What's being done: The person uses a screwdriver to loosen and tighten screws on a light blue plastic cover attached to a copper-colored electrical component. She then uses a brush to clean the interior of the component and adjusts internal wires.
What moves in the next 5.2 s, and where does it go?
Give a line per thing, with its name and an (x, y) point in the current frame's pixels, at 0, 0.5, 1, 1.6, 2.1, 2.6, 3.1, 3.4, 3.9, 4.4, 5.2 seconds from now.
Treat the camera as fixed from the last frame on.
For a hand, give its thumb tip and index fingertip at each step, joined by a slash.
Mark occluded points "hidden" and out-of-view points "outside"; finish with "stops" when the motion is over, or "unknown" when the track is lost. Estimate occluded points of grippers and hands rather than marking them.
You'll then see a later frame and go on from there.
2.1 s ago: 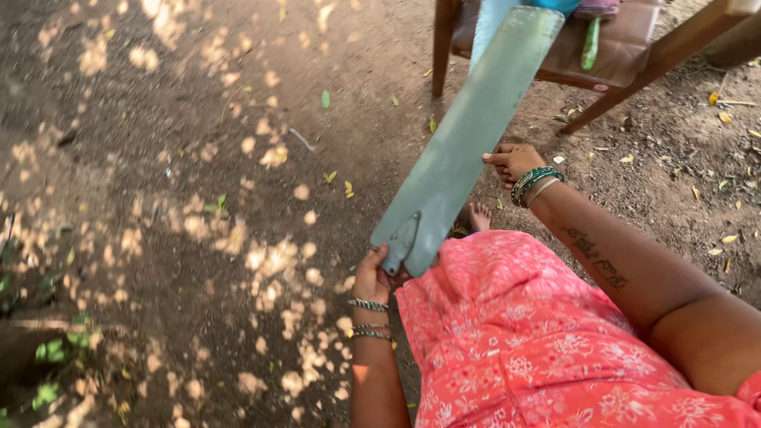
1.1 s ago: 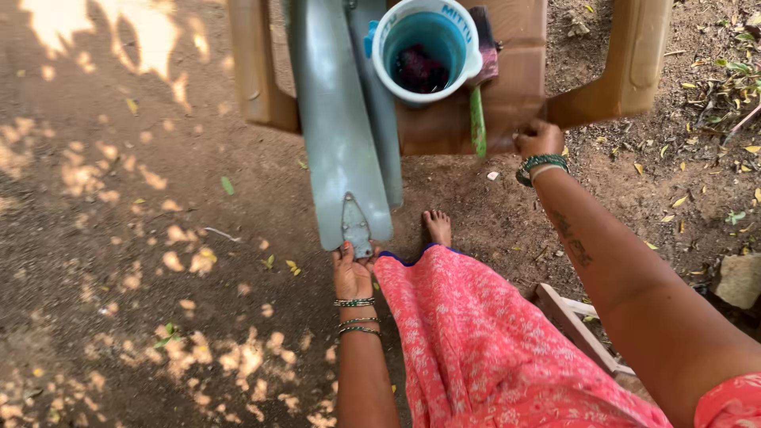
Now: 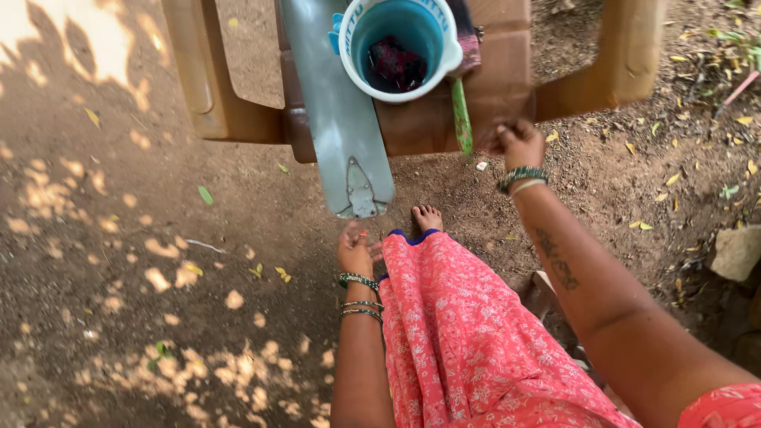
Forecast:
left hand: (363, 235)/(353, 225) (310, 318)/(318, 308) (360, 408)/(370, 392) (663, 353)/(680, 342) outside outside outside outside outside outside outside
right hand: (502, 126)/(496, 126) (488, 219)/(481, 214) (731, 358)/(715, 348) outside outside outside outside outside outside outside outside

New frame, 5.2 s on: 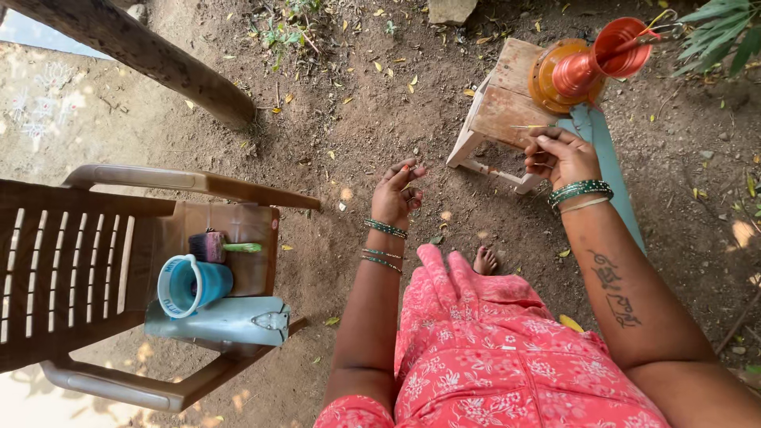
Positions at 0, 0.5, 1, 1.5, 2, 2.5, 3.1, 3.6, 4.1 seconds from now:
light blue fan blade: (610, 176) (610, 176) (610, 176) (610, 176) (610, 176) (645, 170) (599, 154) (536, 135) (527, 151)
copper and orange ceiling fan motor: (575, 75) (575, 75) (575, 75) (575, 75) (575, 75) hidden hidden (587, 83) (600, 88)
left hand: (404, 167)/(412, 160) (404, 172)/(412, 166) (425, 176)/(432, 172) (494, 199)/(500, 198) (548, 221)/(553, 222) (550, 239)/(552, 236) (509, 224)/(511, 230) (459, 206)/(458, 204) (447, 201)/(439, 202)
right hand: (542, 139)/(535, 133) (545, 144)/(537, 140) (567, 167)/(562, 162) (628, 221)/(624, 215) (627, 229)/(623, 223) (612, 236)/(612, 233) (559, 230)/(560, 229) (510, 215)/(512, 210) (517, 217)/(517, 210)

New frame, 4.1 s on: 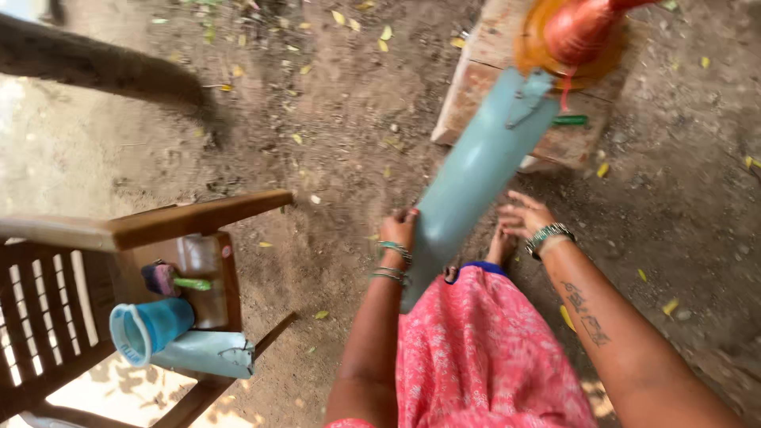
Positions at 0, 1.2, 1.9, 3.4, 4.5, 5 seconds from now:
light blue fan blade: (473, 178) (421, 171) (447, 133) (445, 120) (437, 118) (435, 123)
copper and orange ceiling fan motor: (575, 36) (557, 59) (556, 21) stops
green and yellow screwdriver: (567, 120) (516, 162) (553, 132) (554, 54) (531, 57) (536, 31)
left hand: (414, 210)/(407, 210) (372, 200)/(368, 200) (417, 150)/(415, 145) (428, 131)/(417, 132) stops
right hand: (507, 206)/(507, 192) (521, 169)/(518, 167) (557, 160)/(559, 153) (549, 109)/(544, 98) (548, 98)/(550, 96) (546, 83)/(542, 72)

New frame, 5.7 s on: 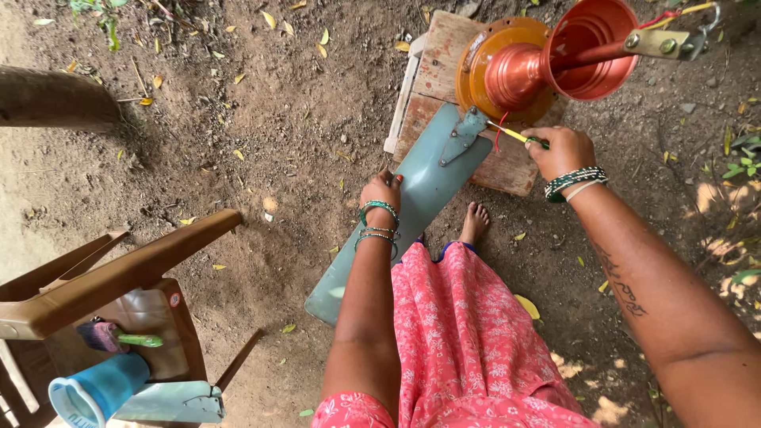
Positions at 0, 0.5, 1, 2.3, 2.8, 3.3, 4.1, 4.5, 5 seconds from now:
green and yellow screwdriver: (520, 137) (515, 137) (510, 137) (509, 134) (503, 129) (505, 138) (516, 141) stops
right hand: (527, 144)/(525, 133) (523, 150)/(520, 139) (522, 153)/(518, 142) (517, 141)/(519, 132) (506, 136)/(507, 128) (517, 148)/(515, 135) (527, 134)/(531, 131) (523, 148)/(526, 140) (525, 150)/(536, 154)

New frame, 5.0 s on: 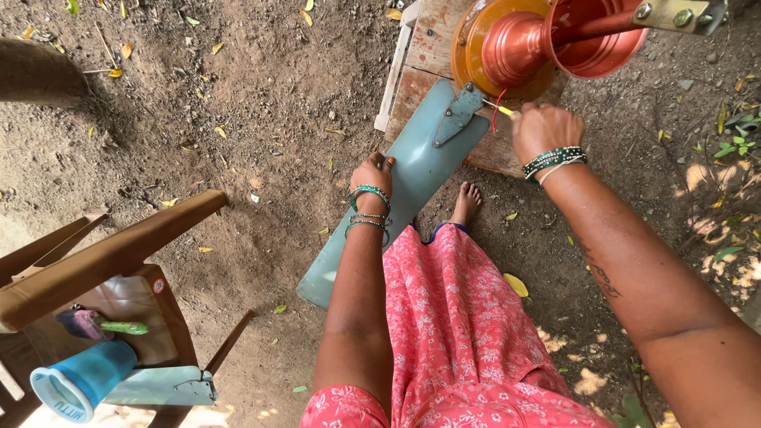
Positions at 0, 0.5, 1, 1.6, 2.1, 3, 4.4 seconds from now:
green and yellow screwdriver: (508, 112) (510, 111) (516, 114) (546, 160) (523, 150) (554, 143) (554, 143)
right hand: (516, 119)/(529, 123) (525, 122)/(521, 105) (535, 134)/(530, 119) (567, 167)/(561, 159) (532, 139)/(534, 134) (489, 105)/(500, 99) (494, 108)/(505, 108)

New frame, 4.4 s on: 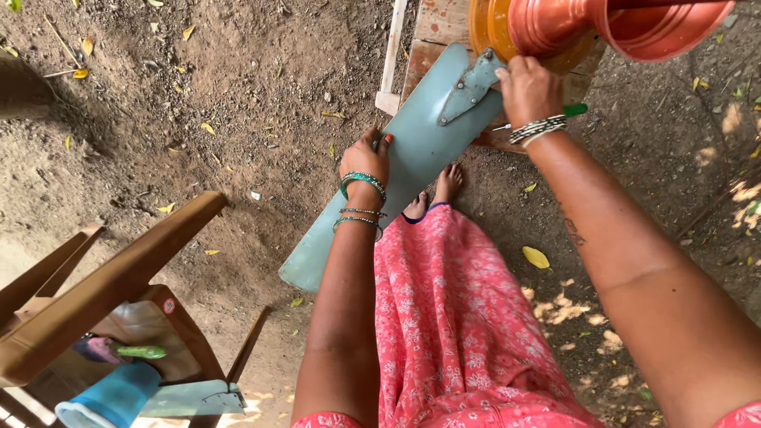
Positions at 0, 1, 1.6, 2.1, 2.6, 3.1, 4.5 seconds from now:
light blue fan blade: (395, 164) (397, 151) (395, 153) (388, 150) (379, 157) (357, 184) (357, 184)
left hand: (390, 136)/(380, 134) (389, 127)/(382, 130) (391, 124)/(382, 129) (387, 127)/(381, 125) (387, 136)/(379, 108) (539, 196)/(542, 188) (706, 253)/(691, 248)
right hand: (500, 73)/(513, 72) (505, 61)/(519, 65) (510, 76)/(515, 68) (530, 100)/(529, 86) (535, 138)/(532, 130) (581, 191)/(577, 183) (714, 263)/(706, 241)

